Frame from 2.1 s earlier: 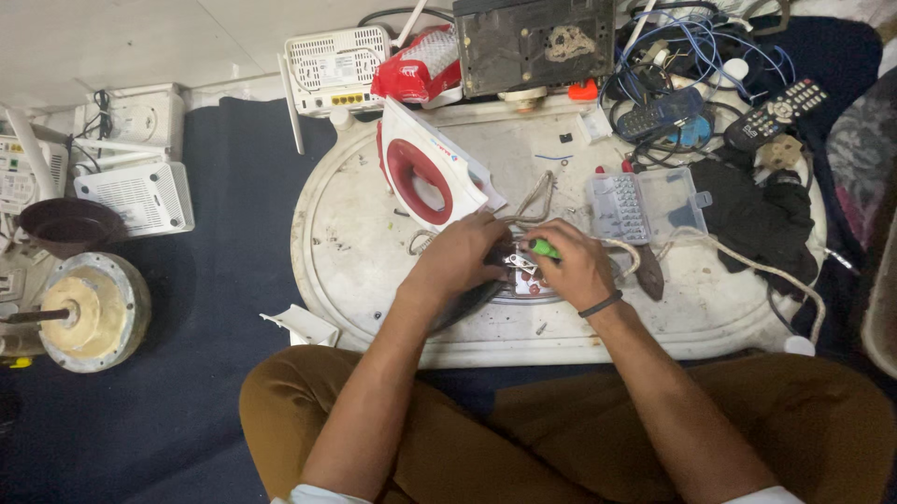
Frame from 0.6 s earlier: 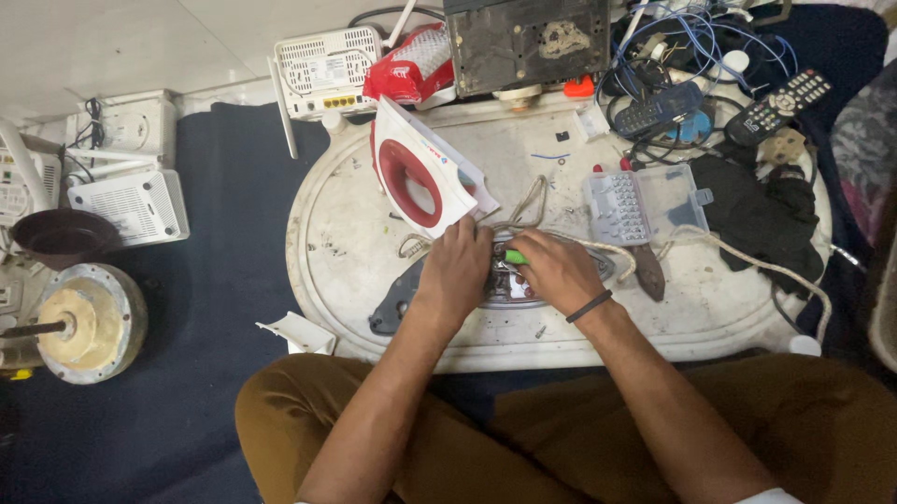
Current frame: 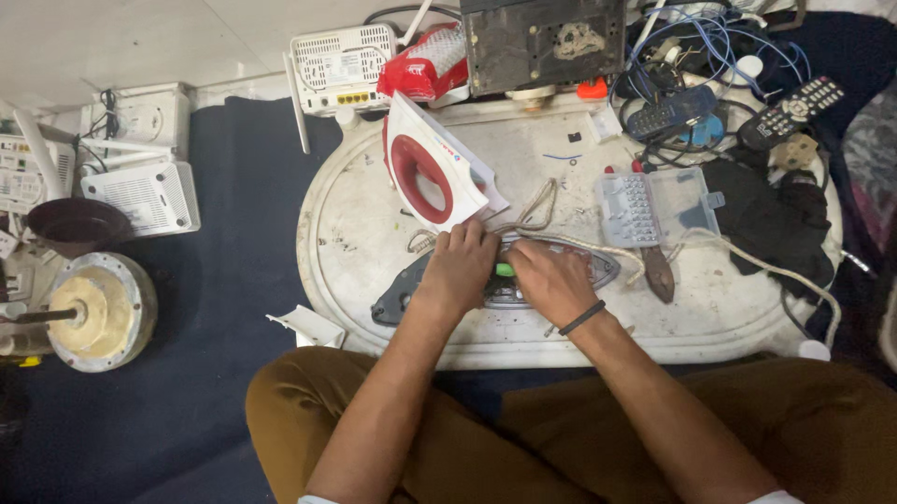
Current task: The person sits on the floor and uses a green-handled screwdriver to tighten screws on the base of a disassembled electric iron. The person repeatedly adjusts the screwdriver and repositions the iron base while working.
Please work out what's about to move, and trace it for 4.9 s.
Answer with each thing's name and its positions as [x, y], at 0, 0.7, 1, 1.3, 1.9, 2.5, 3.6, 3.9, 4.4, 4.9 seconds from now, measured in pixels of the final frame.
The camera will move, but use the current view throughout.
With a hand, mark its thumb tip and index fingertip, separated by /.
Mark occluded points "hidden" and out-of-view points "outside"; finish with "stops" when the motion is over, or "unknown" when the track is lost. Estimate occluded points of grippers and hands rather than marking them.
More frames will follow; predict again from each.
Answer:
green-handled screwdriver: [506, 270] [505, 273] [511, 269] [514, 267] [528, 259] [534, 253] [529, 253] [529, 253] [533, 251] [536, 248]
left hand: [480, 269]/[487, 240] [490, 252]/[486, 254] [493, 250]/[493, 252] [491, 253]/[494, 252] [487, 248]/[487, 244] [495, 292]/[489, 255] [488, 292]/[491, 246] [487, 294]/[491, 251] [486, 295]/[492, 249] [503, 257]/[504, 246]
right hand: [522, 267]/[513, 263] [515, 281]/[516, 271] [511, 281]/[511, 259] [507, 275]/[513, 265] [508, 273]/[515, 251] [521, 259]/[520, 245] [528, 259]/[524, 242] stops

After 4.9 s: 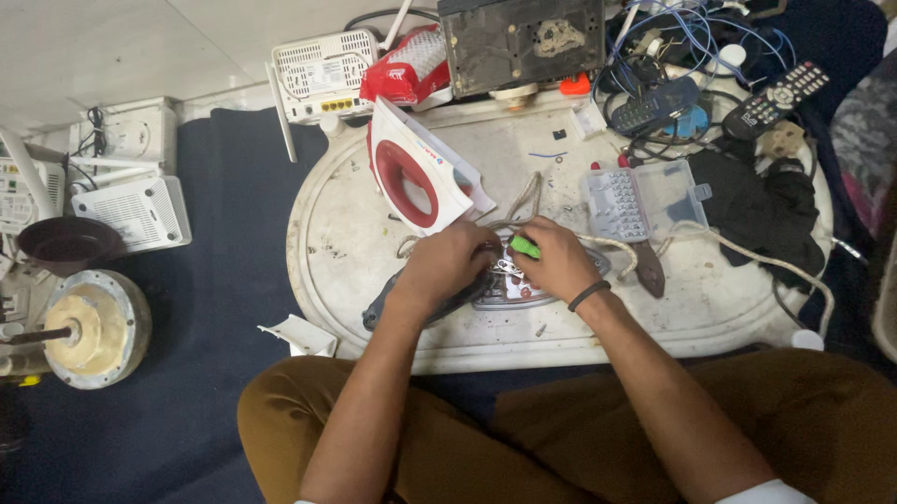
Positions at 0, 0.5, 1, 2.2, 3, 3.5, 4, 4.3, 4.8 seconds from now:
green-handled screwdriver: [526, 246] [528, 250] [510, 261] [541, 235] [538, 245] [542, 244] stops
left hand: [492, 257]/[493, 246] [494, 250]/[493, 246] [495, 248]/[493, 243] [508, 243]/[501, 237] [506, 248]/[501, 242] [505, 238]/[503, 232] [512, 240]/[506, 234] stops
right hand: [514, 253]/[519, 243] [508, 261]/[522, 247] [504, 271]/[510, 257] [510, 242]/[511, 237] [511, 250]/[509, 238] [516, 242]/[516, 230] stops

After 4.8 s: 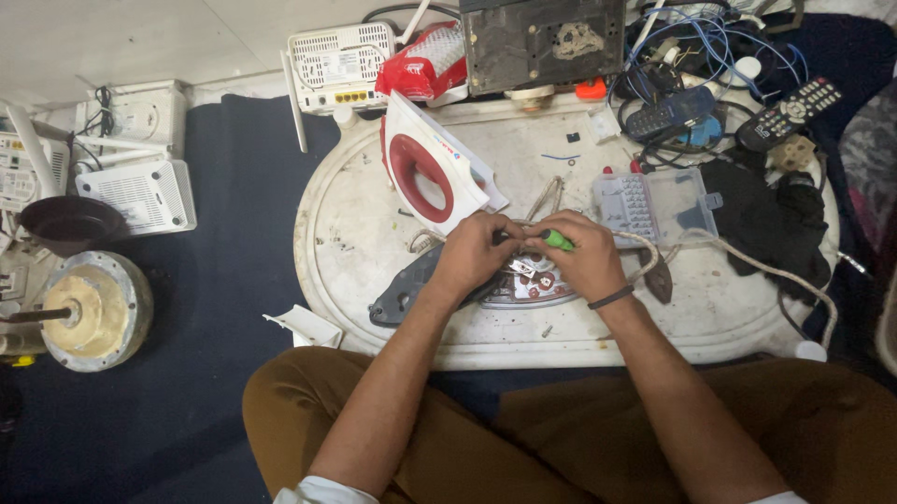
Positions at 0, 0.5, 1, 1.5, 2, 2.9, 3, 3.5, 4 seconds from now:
green-handled screwdriver: [558, 241] [565, 239] [556, 240] [549, 239] [549, 237] [536, 249] [534, 252] stops
left hand: [521, 244]/[520, 235] [520, 244]/[526, 233] [515, 240]/[514, 233] [514, 236]/[515, 233] [511, 240]/[512, 237] [501, 238]/[501, 235] [501, 241]/[501, 237] [500, 253]/[497, 246] [503, 256]/[501, 246]
right hand: [531, 243]/[531, 229] [536, 245]/[536, 233] [524, 242]/[527, 228] [523, 242]/[524, 229] [524, 242]/[523, 231] [522, 255]/[516, 240] [521, 255]/[512, 240] [522, 259]/[520, 232] [529, 262]/[522, 226]

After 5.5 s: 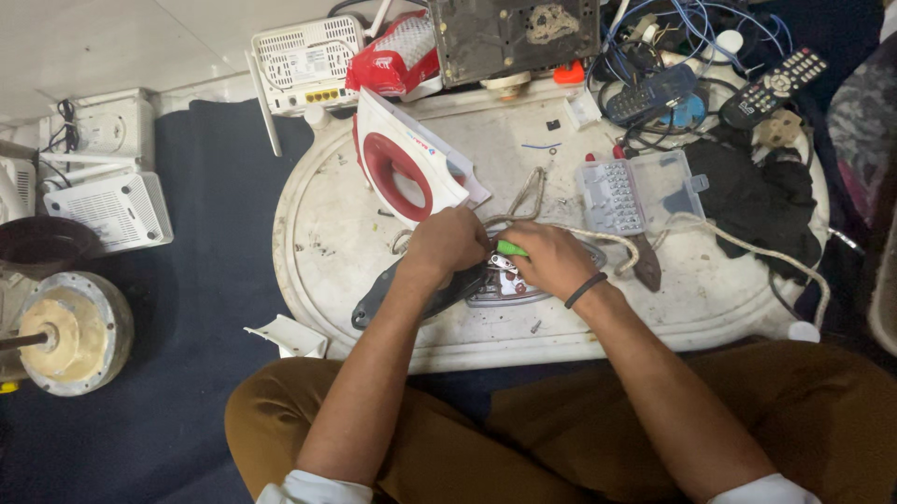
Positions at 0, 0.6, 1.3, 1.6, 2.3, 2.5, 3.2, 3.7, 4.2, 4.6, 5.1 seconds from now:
green-handled screwdriver: [512, 249] [512, 246] [501, 253] [515, 242] [530, 239] [539, 235] [524, 244] [533, 277] [512, 285] [525, 263] [525, 252]
metal iron base with thermostat: [530, 273] [530, 273] [524, 269] [529, 259] [548, 256] [549, 249] [541, 248] [535, 241] stops
dark grey iron cover plate: [416, 288] [416, 288] [404, 277] [410, 245] [404, 251] [404, 249] [415, 267] [405, 257] [405, 255] [406, 260] [398, 233]
red and white iron housing: [415, 162] [415, 162] [415, 162] [412, 161] [420, 160] [424, 159] [422, 156] [415, 153] [414, 152] [411, 151] [412, 144]
left hand: [481, 250]/[481, 245] [482, 245]/[480, 243] [442, 294]/[467, 245] [435, 243]/[459, 213] [456, 234]/[483, 209] [465, 236]/[497, 203] [453, 262]/[495, 228] [453, 225]/[473, 204] [449, 223]/[472, 205] [444, 233]/[468, 214] [443, 240]/[473, 217]
right hand: [513, 254]/[501, 238] [516, 252]/[505, 236] [494, 269]/[492, 242] [507, 254]/[503, 233] [511, 256]/[525, 253] [525, 247]/[530, 242] [521, 246]/[507, 221] [527, 291]/[513, 279] [519, 293]/[504, 284] [513, 271]/[506, 262] [524, 263]/[510, 248]

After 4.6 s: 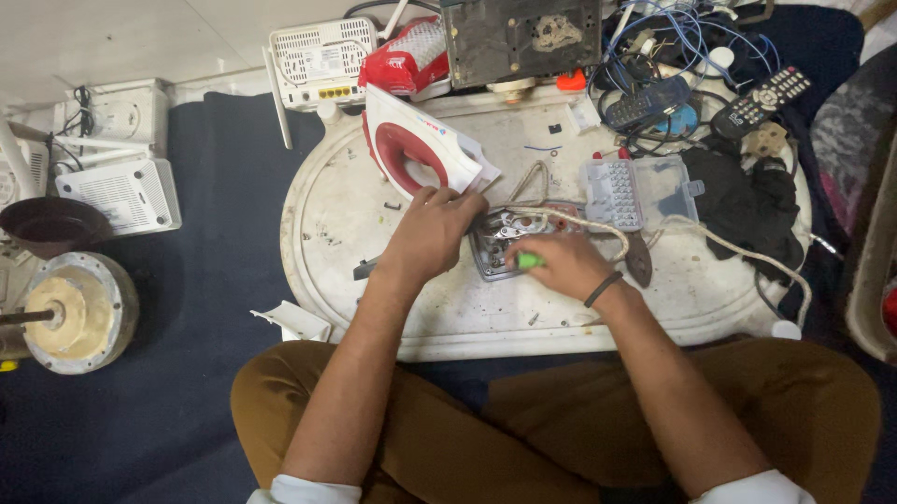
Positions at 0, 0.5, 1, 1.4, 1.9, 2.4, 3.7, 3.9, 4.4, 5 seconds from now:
green-handled screwdriver: [530, 260] [531, 250] [533, 248] [536, 247] [528, 244] [530, 237] [532, 229] [536, 227] [540, 225] [555, 222]
dark grey iron cover plate: [415, 252] [408, 226] [415, 242] stops
left hand: [453, 227]/[478, 210] [452, 235]/[483, 213] [462, 292]/[469, 267] [484, 257]/[483, 244] [477, 225]/[485, 213] [485, 233]/[495, 231] [493, 229]/[495, 228] [500, 224]/[491, 225] [504, 216]/[505, 225] [505, 218]/[510, 209]
right hand: [518, 268]/[511, 259] [529, 260]/[516, 246] [530, 259]/[518, 245] [524, 258]/[519, 245] [518, 253]/[514, 238] [512, 240]/[516, 228] [510, 230]/[515, 217] [511, 229]/[513, 221] [516, 227]/[509, 216] [522, 222]/[520, 214]

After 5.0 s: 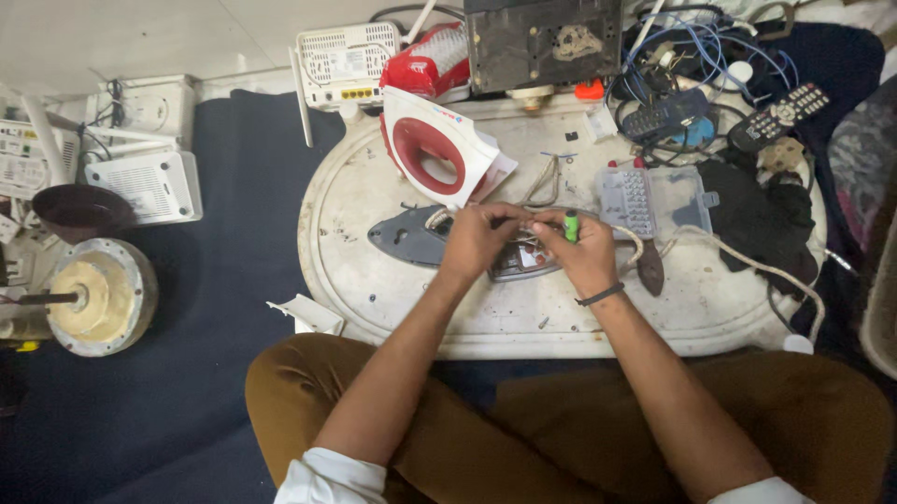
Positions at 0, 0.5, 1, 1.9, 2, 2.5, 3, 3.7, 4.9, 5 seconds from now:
left hand: [521, 223]/[526, 214] [523, 228]/[530, 216] [528, 229]/[534, 217] [523, 229]/[528, 222] [523, 229]/[529, 223] [526, 230]/[532, 230] [527, 235]/[528, 227] [527, 242]/[525, 235] stops

